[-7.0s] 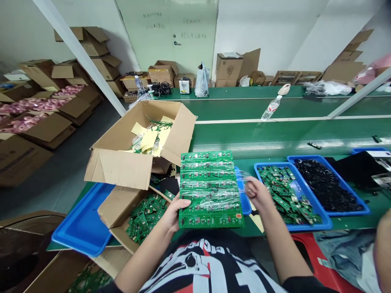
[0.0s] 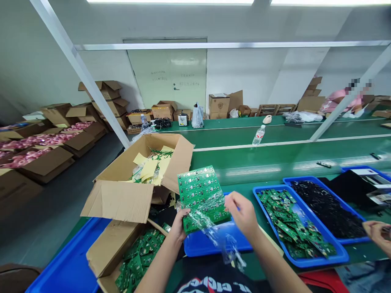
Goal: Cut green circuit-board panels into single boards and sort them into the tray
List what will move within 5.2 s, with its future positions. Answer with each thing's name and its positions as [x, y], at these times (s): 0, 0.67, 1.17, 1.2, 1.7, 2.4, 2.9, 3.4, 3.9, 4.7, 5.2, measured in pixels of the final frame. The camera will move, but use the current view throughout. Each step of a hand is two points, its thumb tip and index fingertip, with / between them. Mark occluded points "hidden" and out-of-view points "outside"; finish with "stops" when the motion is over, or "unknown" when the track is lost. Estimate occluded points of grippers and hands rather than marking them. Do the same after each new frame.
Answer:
stack of green circuit-board panels: [203, 198] [214, 210] [218, 204] [218, 204] [226, 206] [223, 204] [210, 219] [203, 220] [205, 222] [207, 216] [207, 222]
clear plastic wrap: [215, 230] [210, 230] [212, 227] [212, 228] [217, 242] [229, 232] [223, 231] [233, 249] [240, 233] [240, 251] [238, 256]
left hand: [191, 210]/[193, 205] [187, 202]/[202, 203] [191, 201]/[198, 202] [191, 202]/[200, 204] [196, 217]/[195, 202] [188, 205]/[197, 201] [195, 223]/[198, 215] [188, 225]/[193, 219] [194, 225]/[194, 219] [200, 219]/[197, 214] [206, 232]/[198, 208]
right hand: [221, 203]/[220, 209] [226, 205]/[223, 201] [232, 200]/[225, 197] [233, 201]/[226, 197] [238, 206]/[232, 206] [236, 205]/[231, 201] [227, 208]/[220, 205] [222, 219]/[223, 229] [269, 208]/[274, 220] [240, 259]/[248, 256] [248, 264]/[246, 266]

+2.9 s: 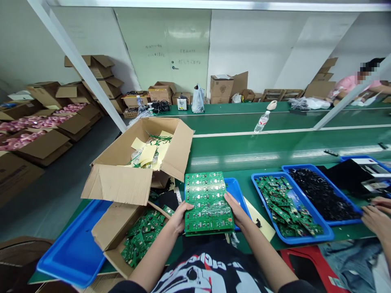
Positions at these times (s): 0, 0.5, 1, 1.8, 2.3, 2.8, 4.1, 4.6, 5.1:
clear plastic wrap: [220, 214] [229, 229] [238, 217] [234, 230] [233, 235] [181, 244] hidden hidden hidden
left hand: [194, 206]/[196, 199] [186, 208]/[191, 203] [192, 208]/[192, 202] [198, 202]/[195, 198] [204, 215]/[197, 192] [186, 244]/[192, 235] [189, 214]/[188, 203] [197, 220]/[192, 214] [189, 212]/[185, 210]
right hand: [225, 193]/[218, 190] [219, 203]/[220, 211] [269, 194]/[273, 206] [234, 237]/[241, 234] [242, 241]/[240, 242] [190, 238]/[176, 229] [223, 224]/[227, 213] [219, 226]/[217, 213] [212, 224]/[214, 220]

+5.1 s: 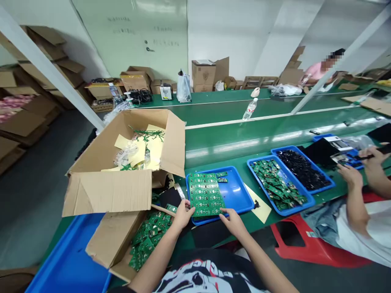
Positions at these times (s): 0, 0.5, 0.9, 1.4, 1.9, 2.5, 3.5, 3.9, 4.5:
single green circuit-board panel: [205, 194] [205, 200] [215, 207] [221, 196] [225, 191] [237, 189] [237, 184] [236, 184] [215, 194]
left hand: [196, 208]/[191, 206] [190, 216]/[184, 211] [194, 208]/[190, 202] [198, 200]/[197, 190] [215, 218]/[212, 201] [221, 233]/[220, 209] [223, 230]/[216, 196] [219, 228]/[211, 194] [209, 205]/[200, 193]
right hand: [221, 214]/[220, 210] [226, 201]/[229, 188] [233, 189]/[231, 185] [247, 185]/[246, 182] [253, 184]/[251, 182] [274, 185]/[269, 176] [276, 189]/[277, 181] [283, 193]/[275, 182] [242, 202]/[242, 190]

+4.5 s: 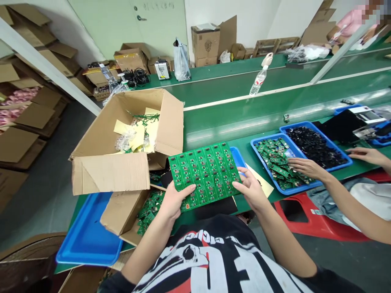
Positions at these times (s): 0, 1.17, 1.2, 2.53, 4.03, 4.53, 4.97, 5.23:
single green circuit-board panel: [205, 175] [210, 180] [210, 180] [211, 195] [210, 186] [214, 179] [212, 175] [212, 175]
left hand: [197, 186]/[191, 174] [204, 189]/[199, 180] [204, 189]/[199, 180] [181, 188]/[188, 182] [184, 178]/[191, 173] [200, 190]/[201, 189] [199, 185]/[197, 181] [203, 188]/[198, 180]
right hand: [233, 182]/[235, 170] [223, 176]/[225, 167] [222, 176]/[225, 167] [243, 191]/[233, 183] unknown

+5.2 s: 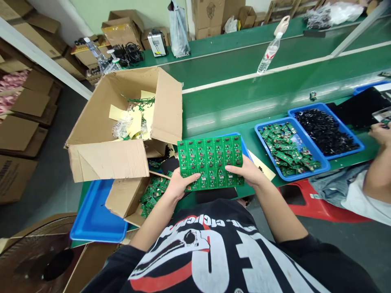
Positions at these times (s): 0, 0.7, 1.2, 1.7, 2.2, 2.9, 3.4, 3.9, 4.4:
left hand: [201, 176]/[196, 168] [201, 173]/[198, 166] [203, 171]/[198, 164] [203, 171]/[199, 166] [204, 172]/[200, 168] [204, 173]/[200, 170] [204, 172]/[201, 168] [201, 165]/[194, 157] [203, 164]/[194, 157]
right hand: [225, 166]/[224, 149] [218, 168]/[219, 160] [218, 167]/[220, 160] [218, 167]/[220, 161] [217, 168]/[219, 164] [216, 170]/[220, 167] [217, 169]/[220, 165] [218, 166]/[220, 158] [218, 166]/[218, 161]

